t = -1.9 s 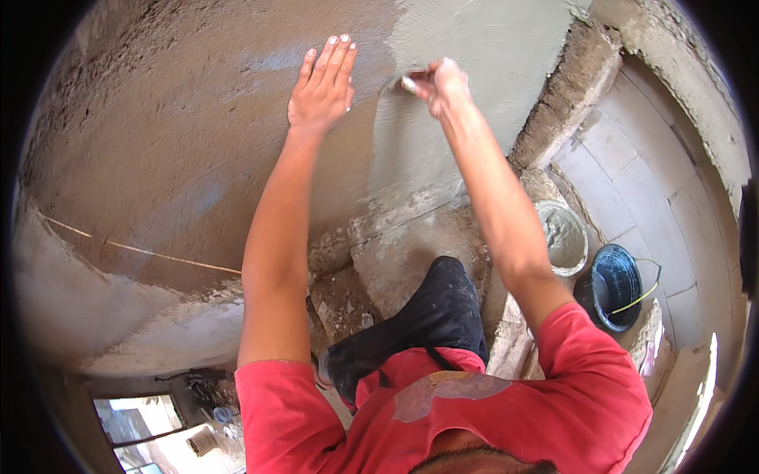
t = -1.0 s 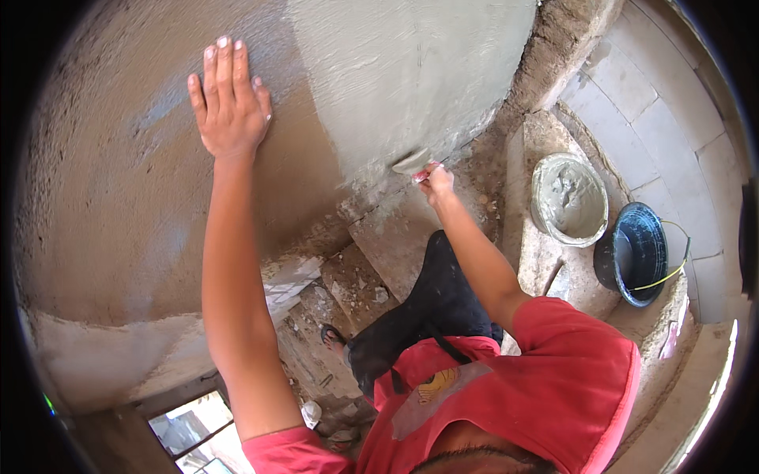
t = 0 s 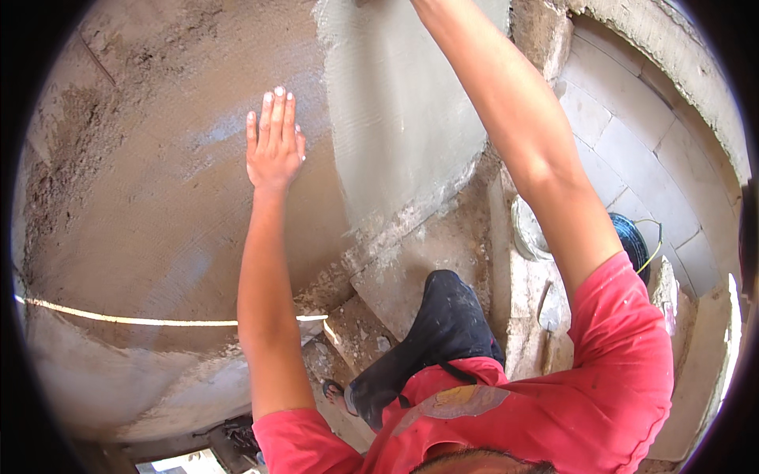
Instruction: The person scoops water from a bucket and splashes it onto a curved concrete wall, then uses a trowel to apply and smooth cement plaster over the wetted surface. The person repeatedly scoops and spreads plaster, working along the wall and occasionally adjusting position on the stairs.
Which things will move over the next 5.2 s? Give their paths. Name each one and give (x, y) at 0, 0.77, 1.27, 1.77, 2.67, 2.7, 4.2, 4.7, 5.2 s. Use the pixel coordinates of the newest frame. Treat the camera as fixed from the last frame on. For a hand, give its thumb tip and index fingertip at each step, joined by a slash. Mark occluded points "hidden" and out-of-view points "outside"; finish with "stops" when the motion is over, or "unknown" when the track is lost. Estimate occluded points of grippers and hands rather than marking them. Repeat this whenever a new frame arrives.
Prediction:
red-handled plaster scraper: (390, 98) (349, 5) (345, 34) (452, 160) (519, 124) (527, 134) (548, 220) (565, 209) (505, 143)
right hand: outside (362, 25)/(368, 12) (327, 54)/(335, 32) (471, 154)/(460, 156) (525, 107)/(527, 118) (532, 120)/(534, 131) (557, 214)/(552, 213) (577, 212)/(572, 206) (526, 146)/(523, 132)

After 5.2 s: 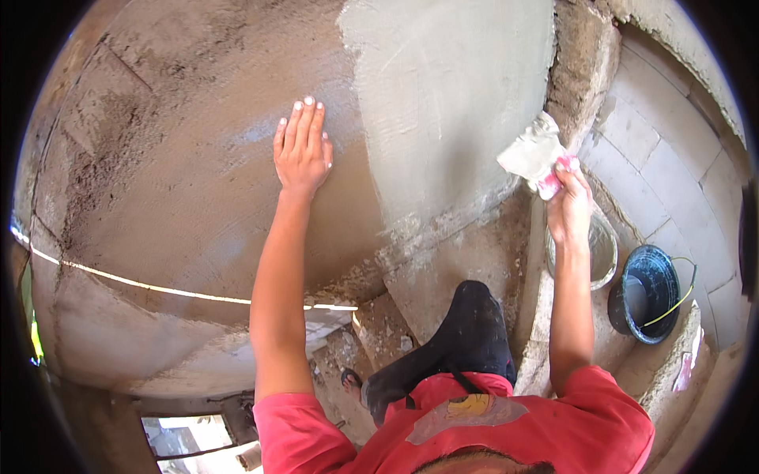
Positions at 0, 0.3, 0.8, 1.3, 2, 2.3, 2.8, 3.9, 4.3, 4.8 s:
red-handled plaster scraper: (540, 160) outside outside outside outside outside outside outside outside (355, 88)
left hand: (319, 136)/(319, 106) (316, 140)/(319, 110) (317, 141)/(320, 111) (316, 141)/(320, 112) (313, 128)/(320, 95) (274, 14)/outside (264, 21)/outside stops
right hand: (561, 166)/(560, 150) outside (282, 0)/outside outside outside outside (360, 6)/outside outside (420, 11)/outside (355, 112)/(355, 81)

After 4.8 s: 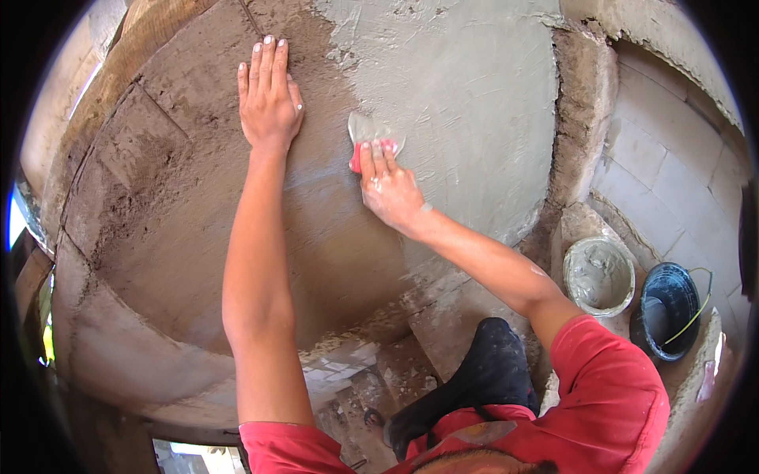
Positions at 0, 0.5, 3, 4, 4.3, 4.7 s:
red-handled plaster scraper: (375, 141) (410, 35) (600, 268) (355, 14) (430, 11) outside
right hand: (376, 163)/(375, 134) (407, 68)/(406, 41) (610, 266)/(610, 262) (358, 29)/(378, 7) (430, 30)/(433, 31) (416, 11)/(425, 15)

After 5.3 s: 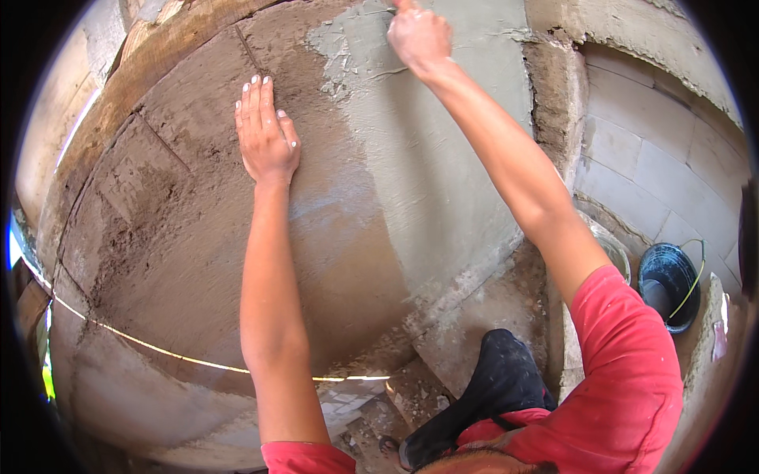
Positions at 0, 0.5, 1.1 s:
red-handled plaster scraper: (393, 7) (361, 34) (321, 75)
left hand: (276, 112)/(268, 78) (276, 114)/(269, 79) (262, 113)/(249, 81)
right hand: (396, 18)/(401, 9) (418, 19)/(417, 9) (320, 95)/(324, 76)

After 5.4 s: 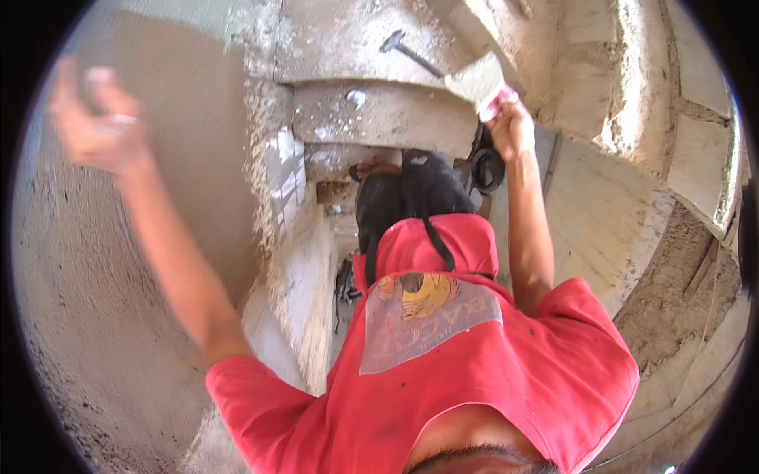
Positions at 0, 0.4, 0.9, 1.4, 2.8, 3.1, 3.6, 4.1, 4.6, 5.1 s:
red-handled plaster scraper: (484, 88) (474, 35) hidden hidden hidden hidden hidden hidden hidden hidden
right hand: (504, 100)/(496, 85) (508, 35)/(499, 26) (436, 19)/(434, 22) (451, 180)/(451, 169) (438, 192)/(437, 188) (436, 189)/(435, 185) (441, 182)/(439, 180) (462, 158)/(461, 155) (449, 183)/(447, 180) (441, 190)/(440, 186)

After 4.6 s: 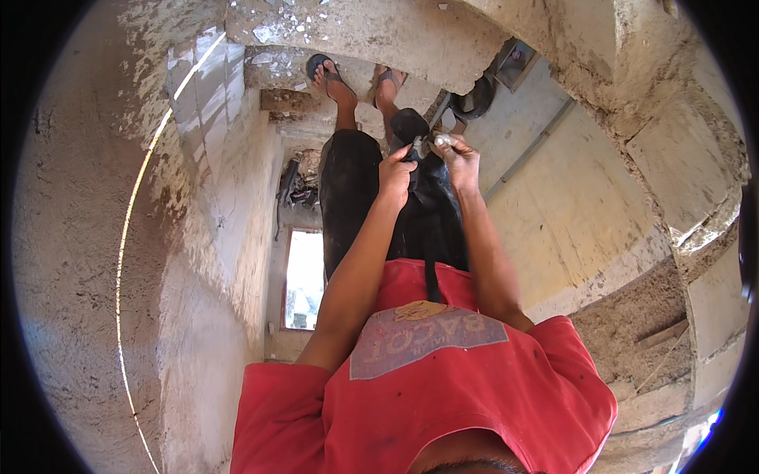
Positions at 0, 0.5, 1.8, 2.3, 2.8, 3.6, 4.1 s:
left hand: (417, 163)/(416, 144) (422, 161)/(421, 141) (259, 157)/(263, 155) (270, 96)/(264, 94) (269, 90)/(259, 92) (222, 101)/(201, 101) unknown
right hand: (438, 141)/(437, 135) (423, 146)/(423, 139) unknown

